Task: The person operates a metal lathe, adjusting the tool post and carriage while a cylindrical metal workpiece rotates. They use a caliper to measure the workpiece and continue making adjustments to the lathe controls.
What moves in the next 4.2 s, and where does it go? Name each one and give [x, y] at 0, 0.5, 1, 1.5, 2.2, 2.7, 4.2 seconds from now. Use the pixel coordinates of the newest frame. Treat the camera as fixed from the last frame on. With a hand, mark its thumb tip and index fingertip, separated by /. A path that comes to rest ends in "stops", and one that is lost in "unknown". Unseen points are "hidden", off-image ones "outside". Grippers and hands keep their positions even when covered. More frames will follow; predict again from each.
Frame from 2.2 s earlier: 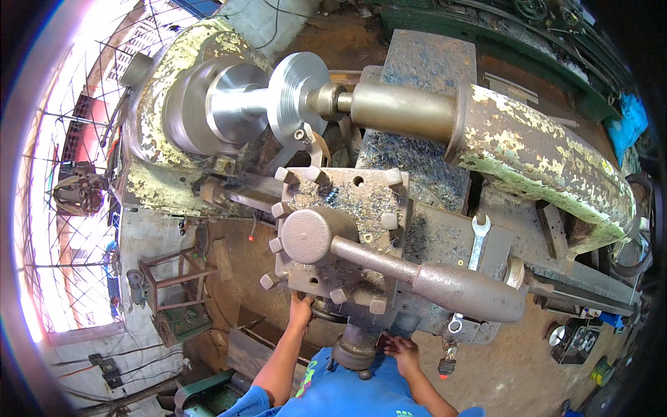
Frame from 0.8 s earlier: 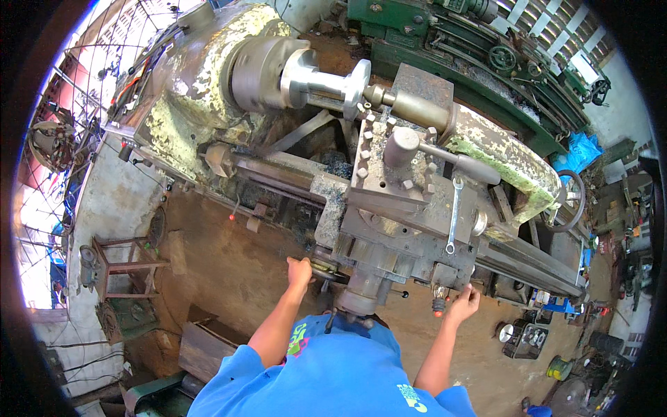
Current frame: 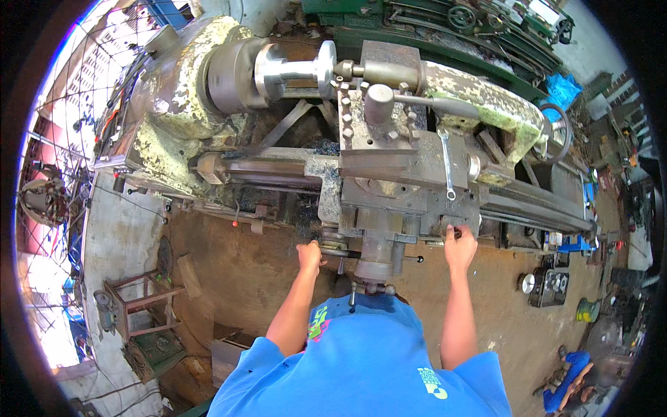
large carriage handwheel: [329, 249] [333, 248] [334, 248] [333, 249] [330, 248] [331, 248] [315, 259]
red-tipped switch lever: [456, 232] [457, 233] [457, 232] [460, 230] [465, 232] [459, 237] [445, 253]
left hand: [316, 241]/[310, 245] [317, 239]/[311, 242] [318, 238]/[313, 240] [315, 238]/[318, 245] [313, 237]/[315, 245] [323, 241]/[296, 247] [307, 250]/[294, 250]
right hand: [451, 227]/[456, 229] [451, 225]/[456, 227] [451, 224]/[457, 225] [454, 223]/[459, 225] [459, 223]/[462, 226] [449, 230]/[451, 232] [433, 252]/[436, 250]

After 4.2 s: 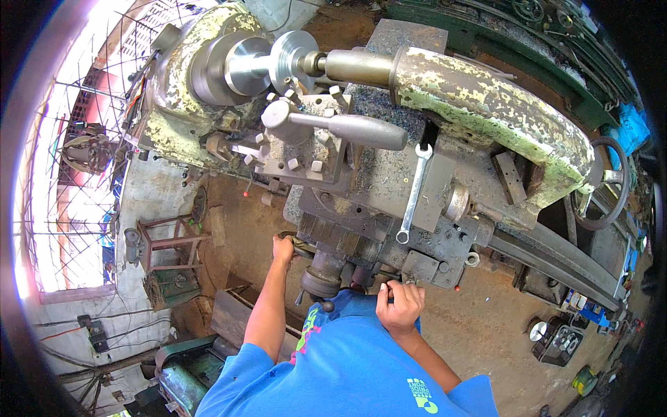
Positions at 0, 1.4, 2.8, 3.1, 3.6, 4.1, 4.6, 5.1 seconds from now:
large carriage handwheel: [298, 246] [315, 240] stops
red-tipped switch lever: [393, 294] [433, 274] [433, 284] stops
left hand: [290, 237]/[282, 233] [301, 225]/[298, 228] [301, 229]/[297, 229] [300, 228]/[295, 228] [299, 228]/[297, 229] stops
right hand: [386, 287]/[390, 285] [419, 271]/[424, 272] [445, 278]/[442, 276] stops

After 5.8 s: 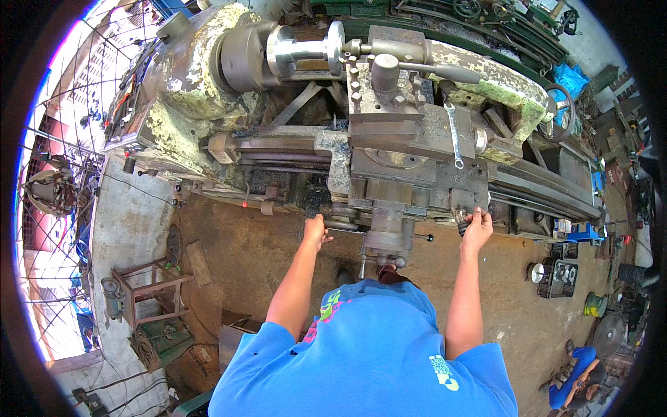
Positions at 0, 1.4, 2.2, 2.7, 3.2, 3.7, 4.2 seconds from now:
left hand: [320, 215]/[324, 224] [330, 218]/[305, 226] [330, 217]/[314, 224] [329, 217]/[309, 225] stops
right hand: [479, 208]/[474, 211] [439, 233]/[430, 239] [482, 223]/[480, 225] [471, 212]/[472, 213] stops

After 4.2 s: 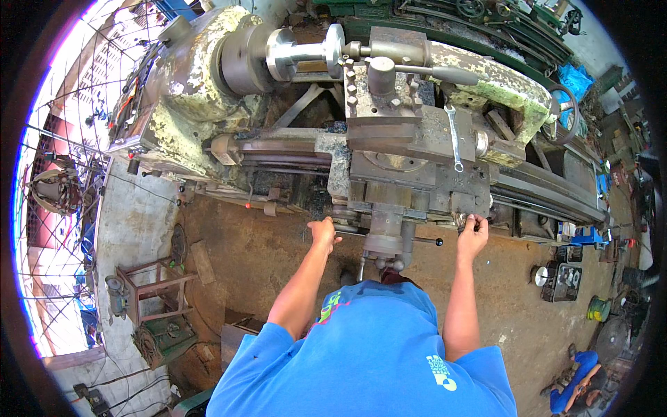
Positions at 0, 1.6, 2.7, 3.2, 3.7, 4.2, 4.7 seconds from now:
large carriage handwheel: [346, 228] [336, 238] [320, 258] [326, 253] stops
cross-slide crank with round dial: [382, 252] [377, 260] [380, 259] [382, 254] [380, 260] [387, 239] [385, 245]
left hand: [329, 218]/[310, 225] [319, 225]/[318, 229] [309, 238]/[307, 237] [311, 234]/[309, 233] [321, 230]/[309, 228] stops
right hand: [472, 216]/[473, 217] [380, 267]/[383, 252] [379, 279]/[377, 261] [382, 282]/[375, 264] [390, 285]/[370, 270] [384, 275]/[376, 261] [381, 285]/[374, 270]

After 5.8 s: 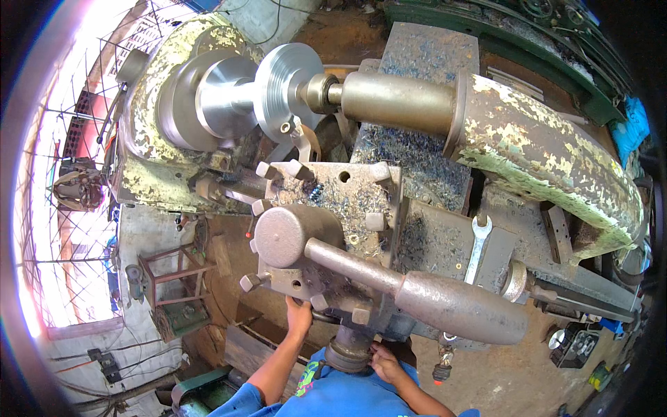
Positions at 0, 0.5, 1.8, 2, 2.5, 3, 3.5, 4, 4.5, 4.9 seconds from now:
large carriage handwheel: [317, 312] [316, 307] [315, 302] [314, 303] [313, 305] [313, 305] [314, 304] [314, 302] stops
red-tipped switch lever: [442, 371] [442, 371] [449, 363] [448, 362] [448, 362] stops
left hand: [309, 300]/[296, 288] [306, 298]/[292, 287] [302, 291]/[299, 287] [303, 292]/[300, 288] [302, 292]/[301, 288] [301, 288]/[299, 286] [300, 286]/[303, 285] stops
right hand: [373, 354]/[369, 342] [427, 332]/[424, 333] [444, 354]/[448, 352] [443, 354]/[446, 353] [444, 353]/[447, 351] [444, 352]/[448, 351] stops

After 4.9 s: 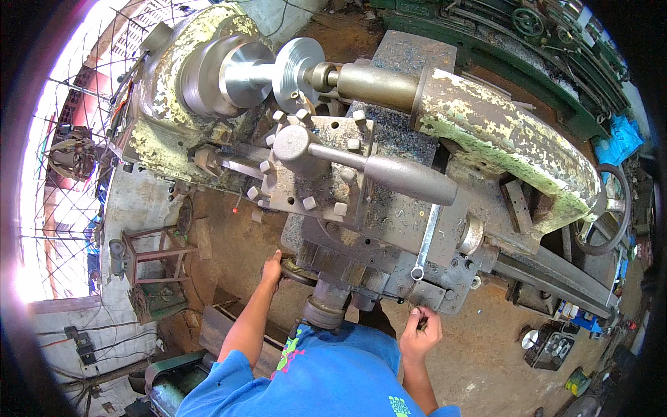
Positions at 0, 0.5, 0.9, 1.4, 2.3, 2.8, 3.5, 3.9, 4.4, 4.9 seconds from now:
large carriage handwheel: [296, 270] [298, 271] [297, 271] [295, 272] [291, 273] [291, 271] [309, 267] [313, 260] [320, 265] [322, 264]
red-tipped switch lever: [422, 321] [423, 322] [423, 321] [422, 322] [420, 322] [420, 322] [434, 316] [439, 313] [444, 313] [437, 308]
left hand: [280, 252]/[285, 259] [290, 263]/[275, 261] [289, 264]/[276, 263] [287, 264]/[277, 262] [280, 258]/[276, 263] [282, 257]/[279, 263] [291, 252]/[286, 257] [298, 248]/[292, 253] stops
right hand: [417, 311]/[421, 309] [418, 310]/[421, 310] [418, 310]/[422, 309] [417, 311]/[421, 311] [416, 312]/[419, 310] [416, 312]/[420, 311] [430, 304]/[433, 306] [436, 303]/[440, 303] [443, 301]/[446, 302] [452, 299]/[453, 299]

